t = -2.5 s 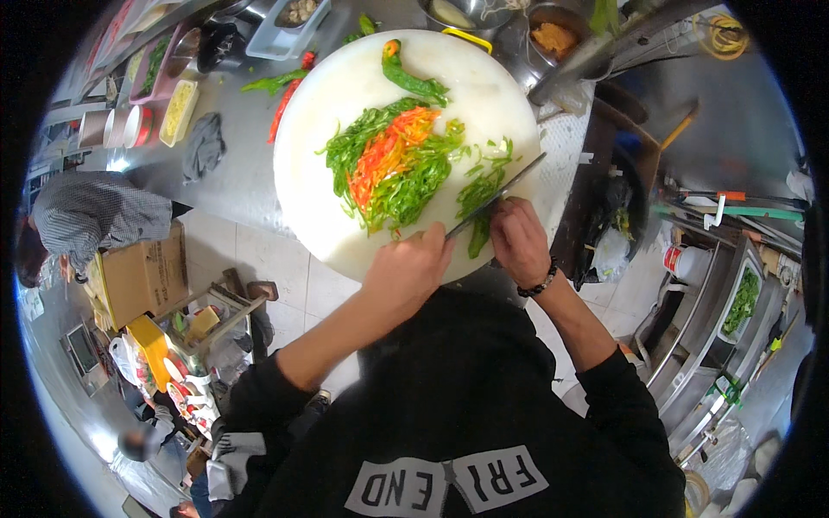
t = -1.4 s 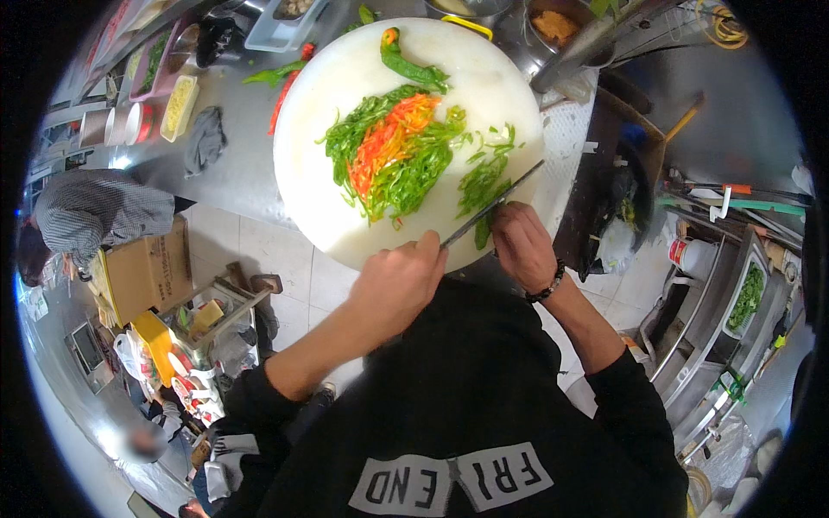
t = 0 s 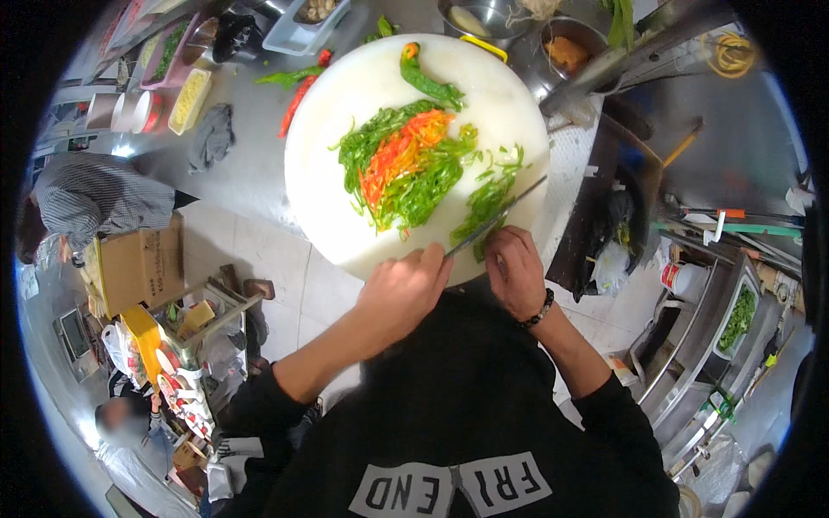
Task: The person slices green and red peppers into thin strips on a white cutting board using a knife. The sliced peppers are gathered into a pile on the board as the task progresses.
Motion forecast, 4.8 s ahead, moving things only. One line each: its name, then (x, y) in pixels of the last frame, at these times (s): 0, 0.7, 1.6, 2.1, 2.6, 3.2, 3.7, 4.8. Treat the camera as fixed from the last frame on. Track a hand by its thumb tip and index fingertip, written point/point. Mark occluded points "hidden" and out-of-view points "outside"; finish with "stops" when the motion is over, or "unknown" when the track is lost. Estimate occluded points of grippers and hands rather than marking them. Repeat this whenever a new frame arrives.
steel cleaver: (496, 216) (477, 238) (504, 216) (456, 196) (462, 241) (480, 228) (439, 203) (426, 177)
flattened green pepper piece: (482, 246) (482, 250) (483, 241) (484, 236) (475, 244) (479, 247) (464, 243) hidden
green pepper with orange end: (426, 82) (426, 82) (426, 82) (426, 82) (426, 82) (426, 82) (426, 82) (490, 221)
pile of green and red pepper strips: (403, 166) (403, 166) (403, 166) (403, 166) (403, 166) (403, 166) (399, 161) (389, 153)
bunch of green pepper strips: (491, 197) (491, 197) (491, 197) (448, 176) (453, 190) (453, 190) (430, 182) hidden
left hand: (446, 267)/(428, 268) (437, 285)/(418, 284) (454, 276)/(447, 264) (419, 263)/(410, 259) (427, 294)/(410, 295) (435, 280)/(418, 281) (409, 252)/(394, 257) (397, 226)/(385, 229)
right hand: (491, 255)/(490, 245) (490, 262)/(489, 253) (495, 267)/(490, 250) (484, 255)/(482, 244) (484, 263)/(481, 258) (484, 264)/(480, 258) (476, 253)/(474, 250) (495, 236)/(510, 215)

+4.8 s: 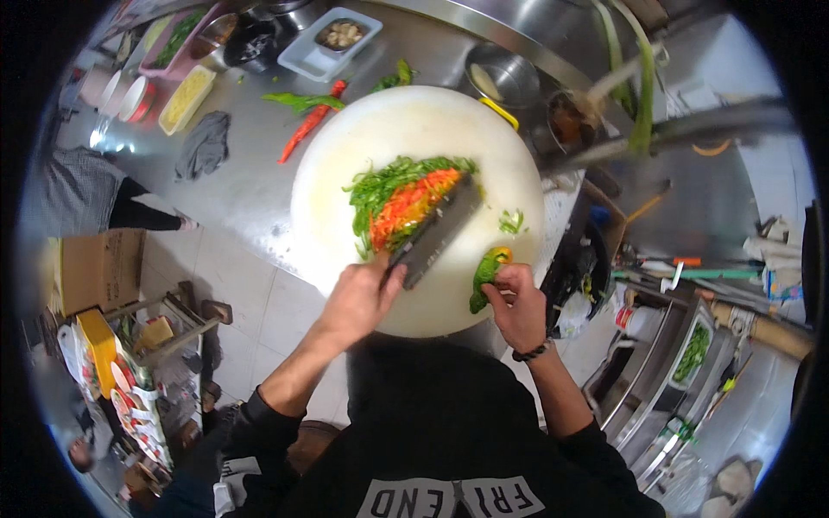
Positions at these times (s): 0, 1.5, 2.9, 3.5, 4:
steel cleaver: (435, 231) (462, 277) (462, 265) (483, 263) (491, 258)
green pepper with orange end: (486, 276) (502, 261) (491, 284) stops
left hand: (404, 275)/(389, 276) (436, 321)/(425, 323) (417, 314)/(402, 318) (439, 308)/(422, 313) (447, 306)/(432, 307)
right hand: (486, 288)/(502, 270) (506, 269)/(510, 267) (491, 282)/(486, 266) stops

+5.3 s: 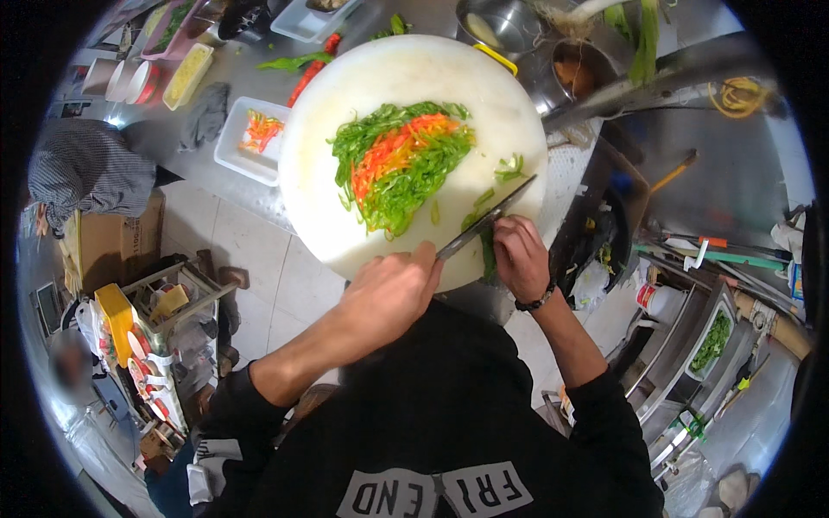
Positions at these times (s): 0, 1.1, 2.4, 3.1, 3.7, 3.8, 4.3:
steel cleaver: (486, 218) (511, 217) (466, 203) (487, 228) (503, 217) (504, 212) (498, 219)
left hand: (444, 264)/(424, 266) (462, 266)/(445, 267) (426, 256)/(409, 256) (442, 272)/(426, 272) (454, 267)/(438, 268) (456, 266)/(438, 267) (449, 270)/(433, 268)
right hand: (496, 242)/(494, 234) (497, 253)/(492, 243) (488, 257)/(486, 246) (486, 255)/(484, 244) (487, 258)/(487, 248) (488, 258)/(488, 248) (493, 262)/(492, 257)

